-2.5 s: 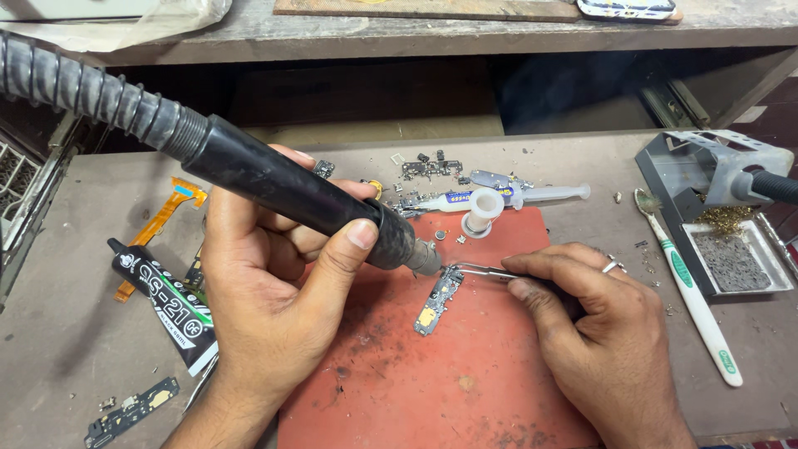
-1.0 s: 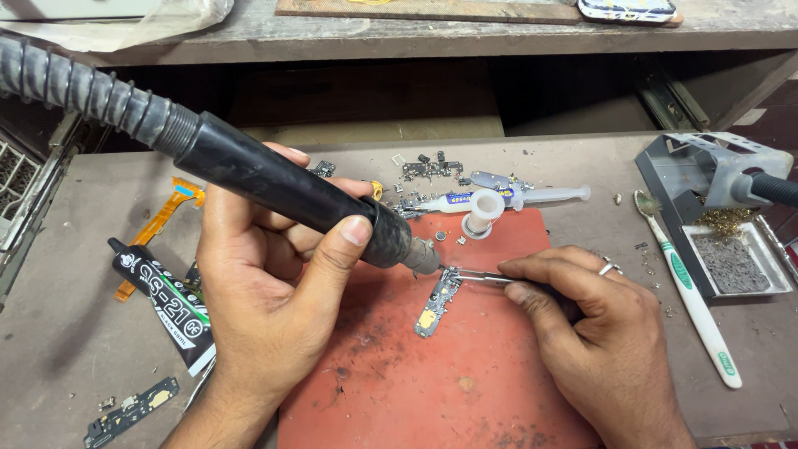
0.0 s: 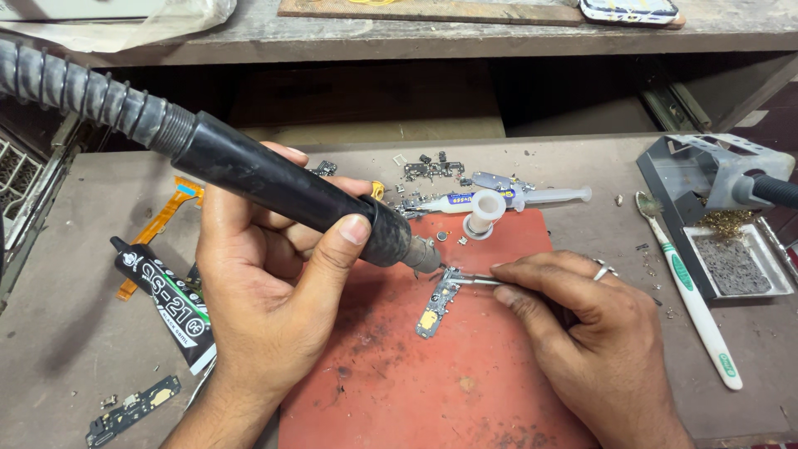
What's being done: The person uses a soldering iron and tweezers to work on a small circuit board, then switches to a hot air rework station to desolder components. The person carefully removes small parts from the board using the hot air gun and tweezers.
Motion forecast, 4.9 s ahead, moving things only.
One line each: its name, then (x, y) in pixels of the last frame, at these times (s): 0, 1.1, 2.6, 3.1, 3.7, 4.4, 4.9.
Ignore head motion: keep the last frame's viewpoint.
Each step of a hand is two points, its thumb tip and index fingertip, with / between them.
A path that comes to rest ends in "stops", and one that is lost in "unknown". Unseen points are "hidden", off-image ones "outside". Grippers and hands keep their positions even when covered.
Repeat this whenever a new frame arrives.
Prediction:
black hot air gun: (287, 190) (276, 187) (258, 178) (256, 176) (266, 178) (271, 182) (275, 184)
curved metal tweezers: (499, 282) (515, 286) (487, 250) (504, 241) (556, 256) (552, 288) (561, 269)
left hand: (356, 222)/(299, 164) (340, 215)/(282, 165) (322, 202)/(259, 148) (320, 200)/(256, 147) (330, 205)/(268, 147) (338, 208)/(279, 152) (341, 211)/(283, 152)
right hand: (507, 293)/(505, 269) (528, 288)/(524, 277) (509, 252)/(491, 240) (530, 246)/(516, 232) (578, 266)/(568, 249) (560, 298)/(558, 283) (576, 287)/(569, 260)

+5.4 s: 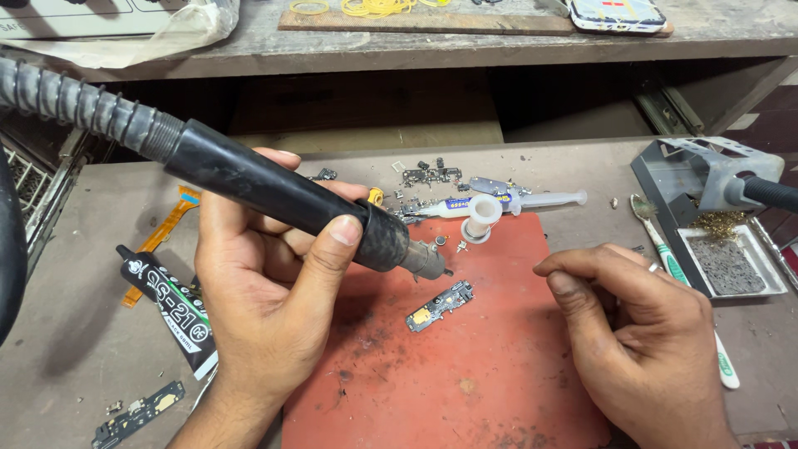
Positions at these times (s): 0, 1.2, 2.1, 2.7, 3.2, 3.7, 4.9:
black hot air gun: (283, 196) (288, 197) (298, 201) (296, 200) (292, 198) (291, 200) (316, 208)
curved metal tweezers: hidden (554, 247) (549, 290) (529, 263) (520, 262) (519, 264) (521, 300)
left hand: (345, 224)/(290, 165) (350, 225)/(296, 167) (358, 230)/(309, 173) (356, 229)/(308, 174) (353, 227)/(303, 169) (354, 228)/(302, 170) (377, 244)/(328, 176)
right hand: (557, 279)/(544, 272) (556, 271)/(543, 221) (542, 296)/(535, 269) (539, 272)/(526, 261) (530, 268)/(513, 263) (529, 268)/(511, 265) (534, 314)/(527, 301)

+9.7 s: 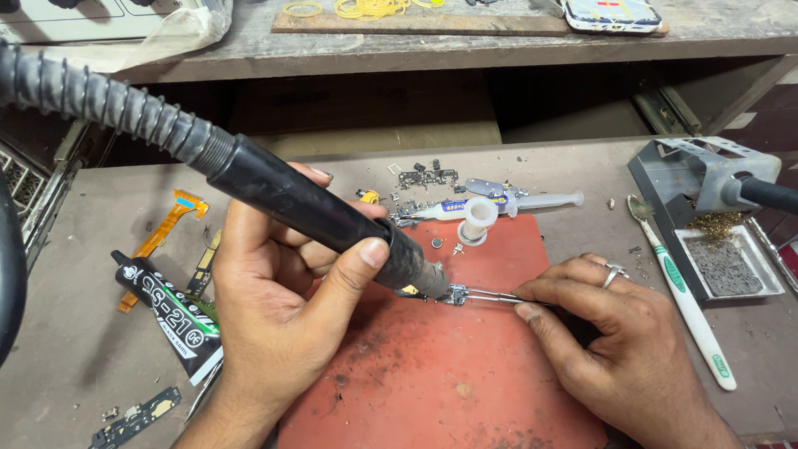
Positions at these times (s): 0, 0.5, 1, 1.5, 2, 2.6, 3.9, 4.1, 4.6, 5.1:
left hand: (372, 248)/(320, 183) (373, 249)/(321, 183) (372, 248)/(321, 183) (367, 243)/(314, 180) (369, 248)/(316, 183) (370, 241)/(316, 183) (361, 243)/(305, 186) (366, 248)/(314, 191) (379, 254)/(326, 198) (381, 255)/(328, 197)

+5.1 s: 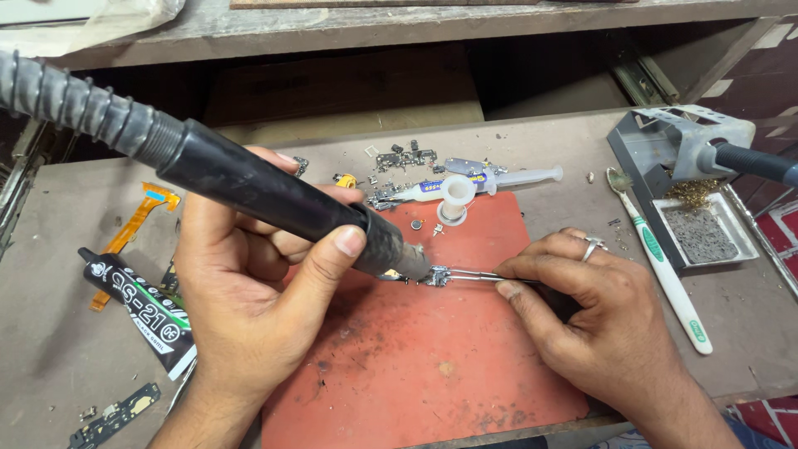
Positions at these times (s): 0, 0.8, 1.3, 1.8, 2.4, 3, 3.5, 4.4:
curved metal tweezers: (497, 277) (497, 278) (498, 278) (498, 278) (499, 276) (498, 275) (496, 273) (505, 292)
left hand: (347, 233)/(288, 174) (347, 232)/(286, 168) (347, 233)/(286, 170) (348, 233)/(288, 169) (343, 228)/(283, 167) (344, 227)/(284, 168) (345, 227)/(285, 168) (334, 222)/(279, 163)
right hand: (512, 289)/(506, 273) (512, 289)/(508, 274) (512, 289)/(508, 274) (512, 289)/(508, 274) (515, 289)/(509, 273) (511, 289)/(506, 272) (511, 287)/(507, 270) (495, 304)/(497, 280)

